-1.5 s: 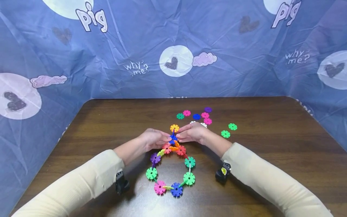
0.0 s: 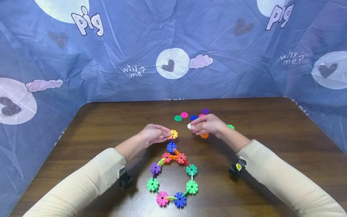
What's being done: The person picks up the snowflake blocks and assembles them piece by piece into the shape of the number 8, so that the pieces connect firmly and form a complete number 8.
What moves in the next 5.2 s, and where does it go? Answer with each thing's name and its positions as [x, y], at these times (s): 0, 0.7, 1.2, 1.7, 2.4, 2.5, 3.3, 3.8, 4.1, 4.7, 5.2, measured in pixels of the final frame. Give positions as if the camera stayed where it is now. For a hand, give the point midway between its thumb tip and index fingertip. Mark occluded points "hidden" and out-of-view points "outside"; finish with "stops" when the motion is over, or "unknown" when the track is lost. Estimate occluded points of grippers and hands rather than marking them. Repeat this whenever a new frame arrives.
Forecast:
multicolored snowflake block assembly: [174, 157] [174, 158] [173, 158] [173, 158] [176, 161] [175, 162] [173, 162] [172, 163] stops
orange snowflake block: [204, 136] [203, 135] [182, 130] [180, 130] [180, 132] [180, 132] [178, 133] [177, 134] [178, 134] [177, 135] [172, 137]
white snowflake block: [200, 127] [200, 127] hidden hidden hidden hidden [199, 128] [189, 126] [185, 129] [183, 131] [177, 132]
right hand: [189, 126] [200, 134] [181, 128] [179, 129] [180, 131] [182, 128] [197, 127] [189, 125] [185, 128] [183, 130] [178, 129]

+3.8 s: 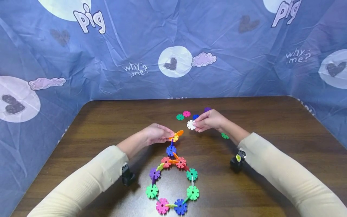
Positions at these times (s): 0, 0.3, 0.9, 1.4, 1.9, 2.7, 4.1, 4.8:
orange snowflake block: [179, 133] [180, 133] [179, 134] [174, 136] [170, 136] stops
white snowflake block: [191, 125] [187, 128] [185, 131] [179, 131] [175, 131] stops
light green snowflake block: [225, 136] [225, 136] [225, 136] [225, 136] [225, 136] hidden [202, 135] [182, 130]
left hand: [173, 134] [173, 133] [173, 134] [168, 136] [169, 128] [172, 128] stops
right hand: [191, 124] [188, 127] [185, 129] [180, 128] [177, 128] [186, 123] [200, 132] [183, 128]

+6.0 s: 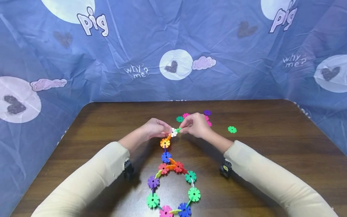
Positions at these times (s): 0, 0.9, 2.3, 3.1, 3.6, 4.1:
white snowflake block: [173, 133] [173, 133] [172, 133] [171, 133] [168, 133] [166, 133]
white snowflake block: hidden [193, 128] [184, 129] [182, 130] [180, 127] [178, 129]
right hand: [179, 129] [191, 128] [184, 128] [181, 128] [180, 125] [179, 126]

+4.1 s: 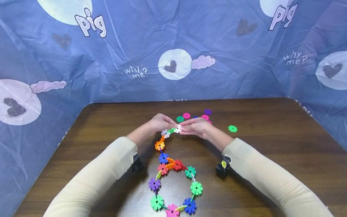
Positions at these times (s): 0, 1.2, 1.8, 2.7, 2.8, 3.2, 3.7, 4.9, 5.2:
multicolored snowflake block assembly: [170, 166] [169, 168] [168, 169] [169, 169] [169, 171] [169, 169] [171, 167] [170, 152] [170, 151]
orange snowflake block: [162, 139] [158, 142] [158, 143] [159, 143] [159, 144] [159, 142] [159, 140] [157, 130] [156, 131]
white snowflake block: [165, 133] [162, 135] [161, 136] [162, 137] [162, 137] [161, 136] [161, 134] [157, 124] [157, 125]
light green snowflake block: [172, 131] [168, 133] [167, 133] [168, 134] [168, 134] [167, 132] [166, 129] [162, 120] [161, 121]
white snowflake block: [178, 128] [174, 131] [173, 132] [174, 131] [174, 131] [173, 129] [171, 126] [167, 117] [166, 118]
light green snowflake block: [233, 128] [232, 128] [215, 131] [181, 132] [181, 132] [179, 129] [176, 125] [172, 116] [172, 117]
left hand: [175, 126] [172, 128] [171, 129] [172, 128] [172, 128] [171, 127] [168, 125] [165, 116] [164, 116]
right hand: [179, 125] [227, 127] [211, 128] [180, 131] [180, 131] [179, 130] [176, 126] [203, 123] [203, 123]

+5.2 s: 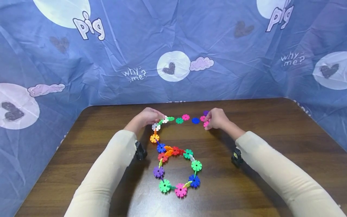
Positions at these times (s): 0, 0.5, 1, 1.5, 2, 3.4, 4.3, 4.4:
multicolored snowflake block assembly: [169, 153] [168, 153] [165, 157] stops
orange snowflake block: [156, 133] [150, 135] [146, 140] [147, 140] [149, 140] [145, 144] stops
white snowflake block: [156, 127] [150, 130] [146, 134] [147, 134] [150, 133] [145, 138] stops
light green snowflake block: [160, 122] [155, 125] [151, 129] [152, 129] [155, 128] [147, 132] stops
white snowflake block: [165, 120] [159, 122] [156, 126] [158, 126] [160, 124] [151, 127] stops
light green snowflake block: [171, 119] [165, 121] [162, 126] [164, 126] [165, 123] [156, 124] stops
pink snowflake block: [207, 125] [191, 126] [172, 126] [171, 127] [172, 122] [162, 122] stops
left hand: [163, 117] [159, 120] [155, 124] [157, 124] [158, 122] stops
right hand: [202, 125] [189, 123] [172, 124] [170, 124] [171, 120] [178, 116] [177, 125] [176, 125]

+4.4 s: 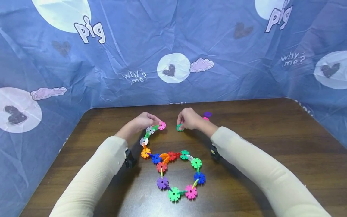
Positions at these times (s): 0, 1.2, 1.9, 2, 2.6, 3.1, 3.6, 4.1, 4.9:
multicolored snowflake block assembly: [166, 160] [177, 163] [179, 161] [178, 160] [187, 163] [200, 168] stops
orange snowflake block: [145, 147] [154, 148] [153, 150] [152, 149] [157, 159] [168, 175] stops
white snowflake block: [144, 141] [151, 142] [150, 144] [149, 144] [152, 154] [161, 172] stops
light green snowflake block: [147, 135] [153, 136] [151, 138] [150, 137] [151, 148] [158, 165] stops
white snowflake block: [150, 130] [155, 130] [152, 132] [151, 131] [150, 142] [155, 158] stops
light green snowflake block: [156, 127] [159, 125] [157, 127] [156, 127] [153, 136] [157, 151] stops
pink snowflake block: [162, 125] [165, 122] [163, 124] [161, 124] [158, 131] [160, 145] stops
dark green snowflake block: [179, 128] [170, 121] [169, 124] [168, 124] [164, 129] [166, 141] stops
left hand: [159, 123] [162, 120] [160, 121] [159, 121] [156, 130] [158, 144] stops
right hand: [177, 127] [169, 122] [177, 132] [181, 138] [189, 148] [195, 152] [192, 135] [180, 115] [184, 123]

